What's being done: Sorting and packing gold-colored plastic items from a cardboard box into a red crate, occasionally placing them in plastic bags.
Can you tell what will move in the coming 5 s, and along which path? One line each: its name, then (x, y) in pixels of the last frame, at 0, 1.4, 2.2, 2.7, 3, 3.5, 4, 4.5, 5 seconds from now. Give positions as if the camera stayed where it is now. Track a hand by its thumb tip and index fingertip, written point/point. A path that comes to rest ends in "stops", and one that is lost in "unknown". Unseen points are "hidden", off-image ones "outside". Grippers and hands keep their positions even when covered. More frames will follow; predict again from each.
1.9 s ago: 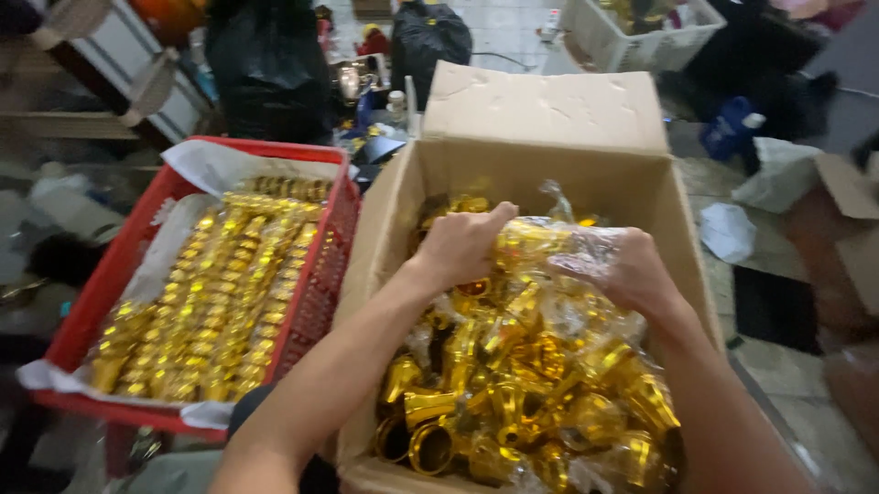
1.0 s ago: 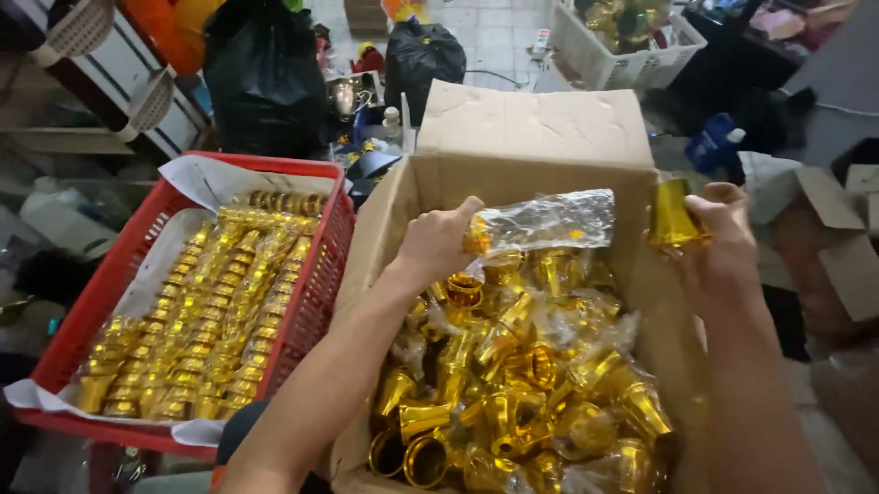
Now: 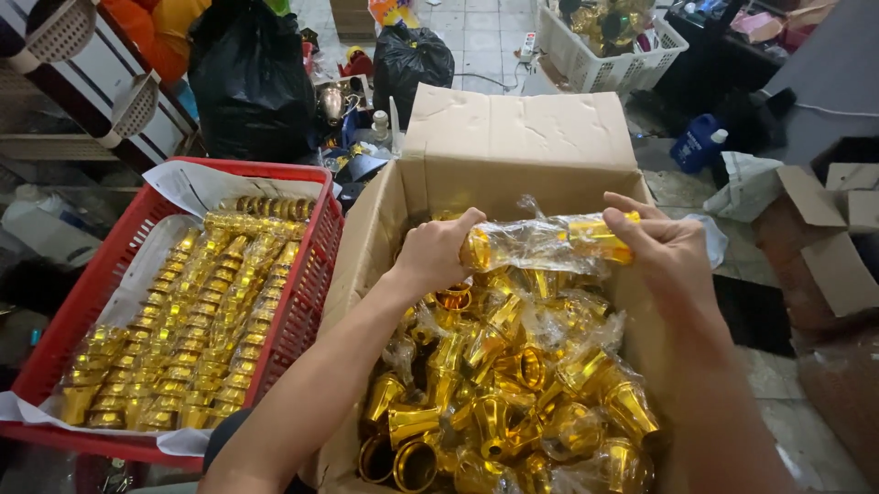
stack of gold cups in clear plastic bag: (508, 244) (540, 273) (538, 300) (539, 303) (537, 309) (538, 302) (537, 301) (536, 298) (562, 282)
gold plastic cup: (604, 236) (561, 226) (553, 242) (553, 251) (551, 266) (553, 250) (550, 259) (532, 307) (561, 292)
left hand: (467, 264)/(479, 223) (559, 309)/(550, 293) (543, 261)/(547, 246) (534, 253)/(537, 250) (540, 259)/(537, 258) (543, 261)/(543, 251) (532, 250)/(534, 255) (533, 250)/(532, 254) (548, 284)/(533, 230)
right hand: (608, 210)/(596, 229) (557, 260)/(573, 247) (562, 259)/(562, 250) (564, 281)/(561, 266) (555, 295)/(553, 273) (558, 263)/(557, 257) (573, 261)/(578, 261) (562, 263)/(576, 271) (564, 258)/(567, 254)

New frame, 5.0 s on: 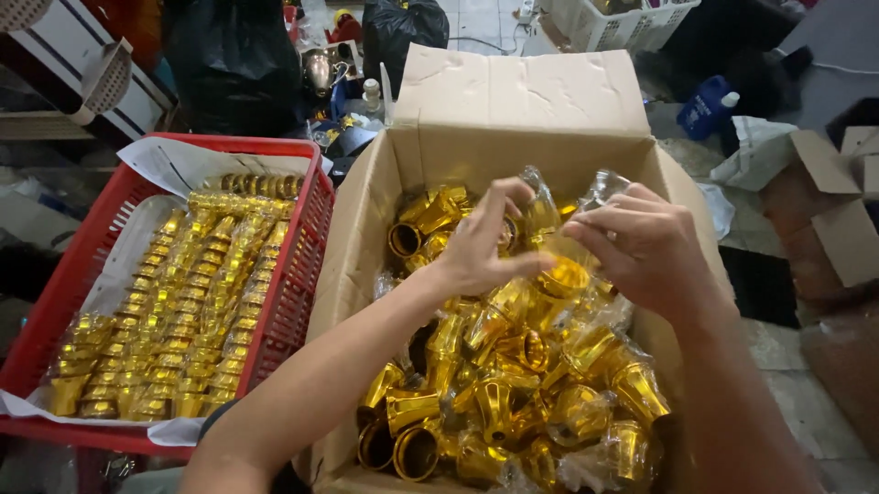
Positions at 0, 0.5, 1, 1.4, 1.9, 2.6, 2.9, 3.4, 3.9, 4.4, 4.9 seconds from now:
stack of gold cups in clear plastic bag: (566, 261) (476, 163) (469, 165) (474, 171) (507, 210) (526, 225) (514, 192) (498, 189) (512, 213) (516, 216) (513, 225)
gold plastic cup: (564, 272) (476, 161) (461, 169) (465, 177) (487, 212) hidden hidden hidden hidden hidden hidden
gold plastic cup: hidden hidden (451, 274) (500, 283) (627, 182) (511, 222) (493, 189) (477, 192) (488, 210) (492, 214) (498, 219)
gold plastic cup: hidden hidden hidden hidden hidden hidden hidden (556, 234) (607, 198) (596, 205) (576, 211)
left hand: (551, 264)/(534, 205) (500, 199)/(472, 154) (480, 204)/(452, 157) (477, 212)/(456, 164) (491, 244)/(481, 188) (515, 257)/(509, 211) (514, 229)/(494, 178) (492, 224)/(471, 178) (491, 243)/(474, 201) (498, 244)/(482, 202) (500, 255)/(492, 211)
right hand: (568, 234)/(572, 230) (631, 192)/(617, 187) (473, 300)/(467, 294) (504, 282)/(514, 283) (646, 171)/(635, 171) (610, 203)/(605, 177) (555, 275)/(553, 241) (542, 262)/(564, 240) (615, 180)/(600, 186) (607, 181)/(584, 195) (552, 225)/(569, 239)

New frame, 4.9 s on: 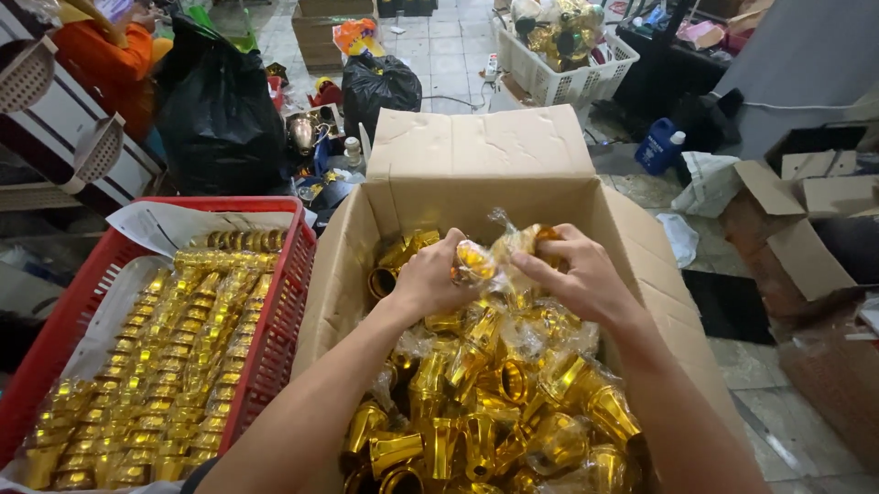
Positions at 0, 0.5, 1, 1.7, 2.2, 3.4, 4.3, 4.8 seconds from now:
stack of gold cups in clear plastic bag: (483, 263) (492, 268) (492, 268) (493, 275) (490, 283) (513, 300) (531, 294) (483, 272)
gold plastic cup: (536, 247) (521, 253) (524, 248) (518, 256) (519, 261) (534, 288) (529, 296) hidden
left hand: (476, 292)/(466, 252) (493, 306)/(479, 269) (497, 308)/(482, 266) (494, 323)/(493, 268) (485, 319)/(502, 274) (522, 350)/(523, 291) (525, 334)/(534, 271) (511, 297)/(484, 241)
right hand: (515, 262)/(534, 273) (540, 238)/(527, 258) (497, 265)/(534, 270) (496, 303)/(517, 262) (502, 301)/(517, 262) (532, 249)/(532, 246) (591, 203)/(585, 199) (492, 297)/(492, 280)

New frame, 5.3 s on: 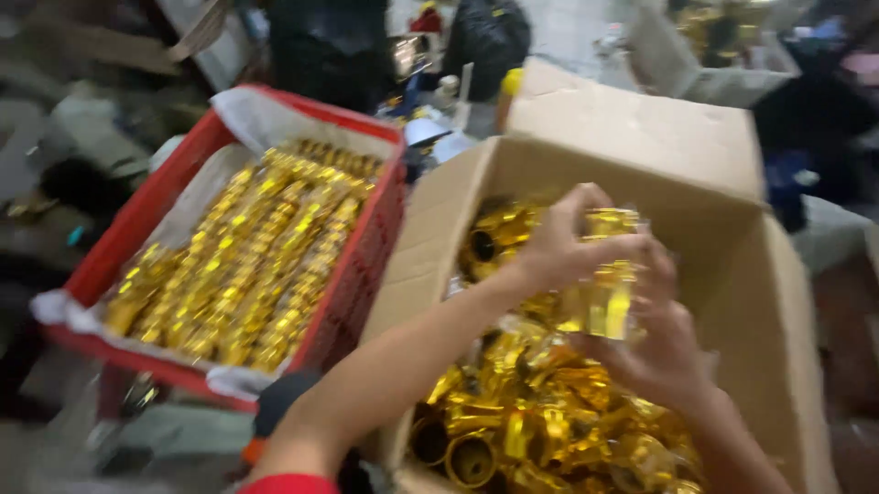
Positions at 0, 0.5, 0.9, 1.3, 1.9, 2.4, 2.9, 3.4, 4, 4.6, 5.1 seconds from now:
stack of gold cups in clear plastic bag: (604, 272) (441, 192) (376, 174) (328, 137) (235, 107) (244, 127) (253, 129) (247, 147) (248, 146) (260, 151) (260, 151)
left hand: (637, 242)/(607, 216) (400, 193)/(423, 138) (331, 158)/(329, 138) (280, 158)/(279, 160) (279, 155)/(271, 142) (264, 166)/(258, 158) (264, 168)/(234, 146) (254, 167)/(236, 159) (258, 168)/(252, 142) (284, 172)/(271, 162) (520, 190)/(537, 190)
right hand: (576, 341)/(603, 260) (462, 271)/(473, 156) (376, 200)/(370, 148) (334, 159)/(314, 113) (238, 127)/(228, 91) (248, 148)/(232, 106) (255, 154)/(237, 107) (253, 162)/(240, 138) (275, 180)/(271, 171) (571, 184)/(558, 163) (600, 347)/(595, 344)

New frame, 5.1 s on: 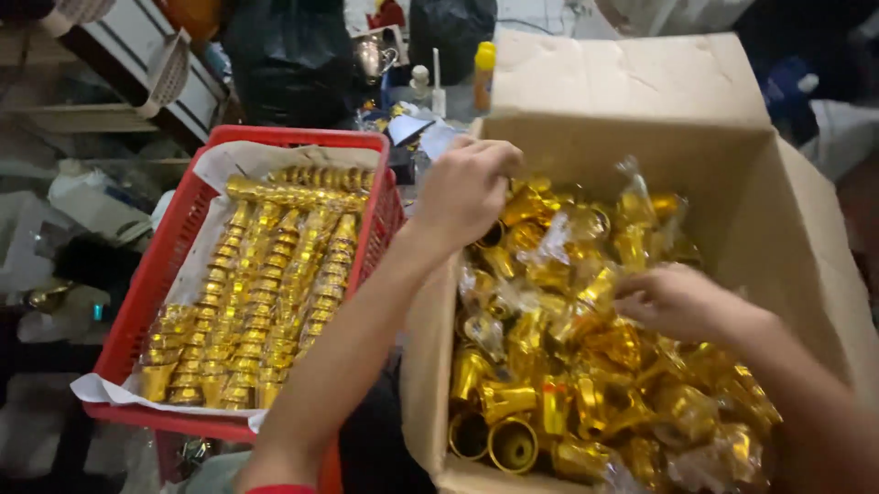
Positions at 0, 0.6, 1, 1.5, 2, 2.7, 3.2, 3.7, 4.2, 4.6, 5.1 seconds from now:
clear plastic bag with gold cup: hidden (590, 229) (664, 232) (676, 227) (669, 214) (685, 216) (678, 239) (672, 247) (667, 212) (662, 242) (647, 197)
gold plastic cup: hidden hidden (676, 234) (685, 260) (662, 234) (655, 224) (652, 240) (649, 244) (649, 208) (648, 246) (789, 175)
left hand: (497, 174)/(514, 169) (553, 227)/(575, 225) (657, 201)/(640, 209) (664, 219)/(653, 234) (663, 186)/(644, 202) (620, 258)/(633, 214) (612, 250)/(640, 211) (613, 254)/(639, 218) (626, 241)/(635, 202) (613, 262)/(642, 229) (578, 223)/(616, 181)
right hand: (613, 310)/(609, 307) (643, 272)/(639, 262) (653, 249)/(672, 210) (711, 228)/(725, 193) (666, 250)/(680, 256) (750, 212)/(762, 220) (740, 263)/(727, 261) (670, 278)/(685, 286) (687, 248)/(687, 265) (660, 274)/(706, 282) (831, 197)/(819, 190)

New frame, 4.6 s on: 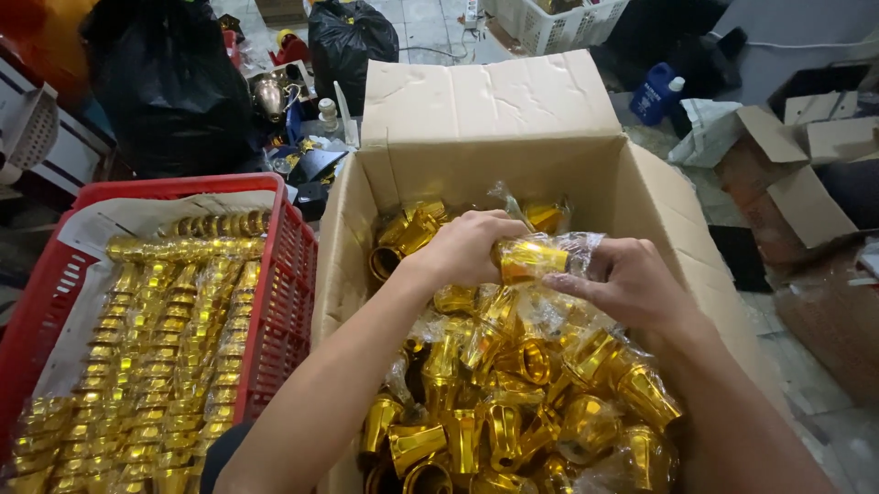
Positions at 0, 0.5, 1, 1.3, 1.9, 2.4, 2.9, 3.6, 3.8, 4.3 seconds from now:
clear plastic bag with gold cup: (544, 255) (528, 212) (524, 200) (526, 206) (526, 208) (538, 217) (540, 236) (553, 281) (554, 281) (532, 276)
gold plastic cup: (533, 261) (638, 180) (698, 175) (677, 183) (688, 191) (641, 197) (595, 219) (595, 231) (591, 234) (556, 235)
left hand: (506, 280)/(528, 244) (471, 245)/(499, 199) (474, 248)/(487, 190) (482, 249)/(495, 202) (481, 250)/(492, 203) (499, 253)/(513, 198) (511, 269)/(527, 219) (561, 249)/(575, 232) (566, 243)/(568, 241) (551, 226)/(554, 229)
right hand: (543, 289)/(586, 290) (673, 198)/(665, 191) (694, 213)/(750, 141) (705, 201)/(746, 139) (692, 213)/(720, 171) (664, 188)/(641, 183) (566, 278)/(583, 230) (572, 261)/(584, 260) (571, 269)/(580, 265) (575, 261)/(579, 240)

